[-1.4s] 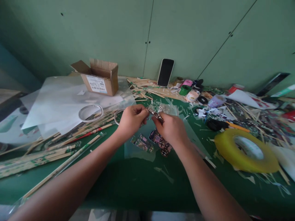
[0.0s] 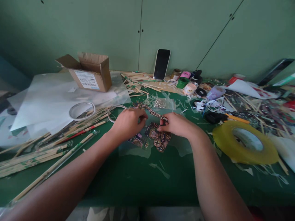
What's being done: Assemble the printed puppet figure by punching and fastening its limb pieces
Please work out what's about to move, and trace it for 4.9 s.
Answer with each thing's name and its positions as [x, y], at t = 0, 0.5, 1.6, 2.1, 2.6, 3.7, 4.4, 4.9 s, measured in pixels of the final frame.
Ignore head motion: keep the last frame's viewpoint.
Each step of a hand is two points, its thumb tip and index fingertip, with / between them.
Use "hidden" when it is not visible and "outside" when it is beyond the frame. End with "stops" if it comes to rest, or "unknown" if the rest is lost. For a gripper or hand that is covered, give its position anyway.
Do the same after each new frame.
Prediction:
metal hole punch pliers: [164, 121] [166, 118] [150, 112] [150, 113] [149, 112] [152, 112] stops
printed puppet limb piece with wheel pattern: hidden [148, 122] [137, 107] [136, 107] [137, 107] stops
left hand: [142, 119]/[146, 120] [148, 121]/[150, 121] [138, 105]/[137, 115] [137, 108]/[138, 114] [137, 106]/[138, 116] [141, 106]/[139, 119] stops
right hand: [159, 129]/[163, 127] [159, 126]/[164, 128] [146, 114]/[149, 121] [147, 114]/[152, 121] [142, 117]/[152, 125] [148, 116]/[157, 123] [151, 116]/[155, 123] [149, 115]/[152, 121]

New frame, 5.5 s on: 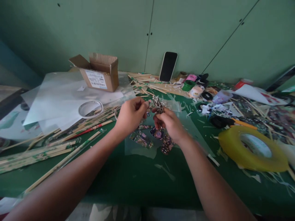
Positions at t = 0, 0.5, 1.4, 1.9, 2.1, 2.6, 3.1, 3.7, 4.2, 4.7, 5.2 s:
metal hole punch pliers: [159, 109] [160, 107] [153, 104] [177, 102] [177, 109] [178, 117] stops
printed puppet head and torso: hidden hidden [146, 109] [146, 109] [146, 109] [146, 109] [146, 109] [146, 109] [141, 111] [137, 84] [156, 90]
printed puppet limb piece with wheel pattern: [147, 106] [147, 105] [139, 93] [144, 112] [145, 124] [147, 124] [151, 111] [161, 111] [156, 114] [163, 106] [158, 111]
left hand: [147, 103]/[145, 113] [146, 101]/[146, 110] [139, 96]/[139, 99] [144, 113]/[143, 116] [145, 127]/[144, 125] [145, 126]/[143, 126] [151, 115]/[150, 112] [152, 125]/[151, 122] [136, 120]/[131, 119] [136, 100]/[138, 100] [158, 111]/[154, 113]
right hand: [156, 115]/[152, 115] [160, 120]/[151, 110] [154, 112]/[148, 107] [176, 101]/[171, 106] [175, 109]/[174, 116] [156, 117]/[152, 117] [154, 108]/[155, 114] [162, 109]/[161, 115] [156, 117]/[151, 114] [164, 105]/[162, 104] [158, 109]/[165, 106]

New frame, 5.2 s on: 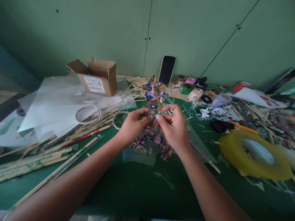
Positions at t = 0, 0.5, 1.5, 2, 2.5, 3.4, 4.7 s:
printed puppet head and torso: [154, 98] [152, 97] [139, 88] [126, 86] [147, 97] [150, 100] [152, 98]
printed puppet limb piece with wheel pattern: [157, 117] [156, 118] [153, 115] [146, 110] [155, 124] [157, 130] [155, 131]
left hand: [157, 117]/[153, 119] [156, 115]/[151, 120] [145, 105]/[140, 113] [137, 100]/[134, 106] [150, 113]/[144, 120] [152, 115]/[148, 124] [148, 116]/[145, 122]
right hand: [156, 115]/[164, 112] [157, 116]/[163, 112] [191, 106]/[188, 108] [178, 110]/[171, 110] [173, 111]/[169, 111] [175, 105]/[172, 105] [151, 113]/[159, 109]

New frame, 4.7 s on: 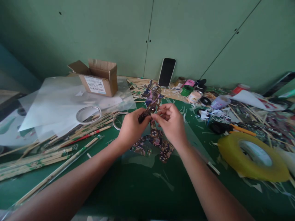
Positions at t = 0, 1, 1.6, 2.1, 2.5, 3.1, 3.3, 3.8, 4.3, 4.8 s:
printed puppet head and torso: [153, 99] [164, 146] [168, 154] [170, 153] [168, 149] [161, 119] [165, 126] [147, 104] [141, 100] [139, 99]
printed puppet limb piece with wheel pattern: [154, 132] hidden hidden hidden hidden hidden hidden [156, 128] [148, 125] [150, 127]
left hand: [148, 117]/[145, 123] [151, 126]/[156, 127] [156, 130]/[155, 131] [154, 127]/[155, 130] [151, 124]/[153, 127] [151, 118]/[154, 119] [149, 120]/[151, 121] [155, 117]/[151, 119] [152, 114]/[147, 119] [155, 115]/[144, 121]
right hand: [151, 114]/[159, 110] [160, 123]/[155, 113] [160, 125]/[155, 122] [170, 134]/[154, 121] [173, 124]/[155, 121] [158, 116]/[154, 117] [156, 118]/[153, 117] [157, 114]/[155, 115] [151, 118]/[153, 113] [151, 115]/[153, 116]

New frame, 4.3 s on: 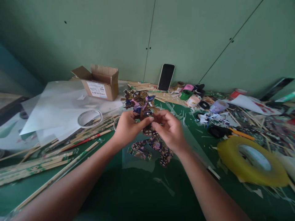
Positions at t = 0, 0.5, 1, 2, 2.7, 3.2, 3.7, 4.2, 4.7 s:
printed puppet head and torso: [142, 105] [140, 104] [150, 108] [169, 103] [163, 105] [162, 106] [160, 107] [164, 108] [125, 77]
printed puppet limb piece with wheel pattern: [148, 129] [151, 131] [149, 133] [157, 125] [148, 125] [147, 130] [146, 131] [148, 133] [126, 108]
left hand: [152, 118]/[148, 123] [156, 119]/[145, 126] [154, 122]/[148, 122] [146, 121]/[149, 120] [152, 118]/[149, 121] [153, 120]/[150, 124] [153, 119]/[149, 125] [156, 122]/[153, 127] [125, 95]/[124, 101]
right hand: [152, 123]/[153, 117] [152, 120]/[154, 120] [152, 119]/[155, 123] [164, 112]/[165, 114] [158, 114]/[163, 117] [159, 115]/[161, 118] [158, 116]/[160, 120] [154, 118]/[156, 121] [169, 117]/[165, 114]

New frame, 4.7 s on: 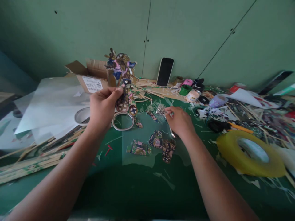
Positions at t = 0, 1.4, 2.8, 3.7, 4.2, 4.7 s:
printed puppet head and torso: [122, 70] [138, 83] [152, 99] [153, 107] stops
printed puppet limb piece with wheel pattern: [124, 103] [134, 111] [144, 124] [138, 119] [141, 120] [140, 117]
left hand: [122, 90]/[122, 96] [137, 100]/[135, 105] [146, 113]/[145, 118] [139, 108]/[138, 112] [141, 107]/[140, 112] [140, 105]/[139, 110]
right hand: [168, 112]/[164, 110] [173, 114]/[168, 114] [151, 115]/[149, 117] [132, 196]/[123, 187] outside unknown

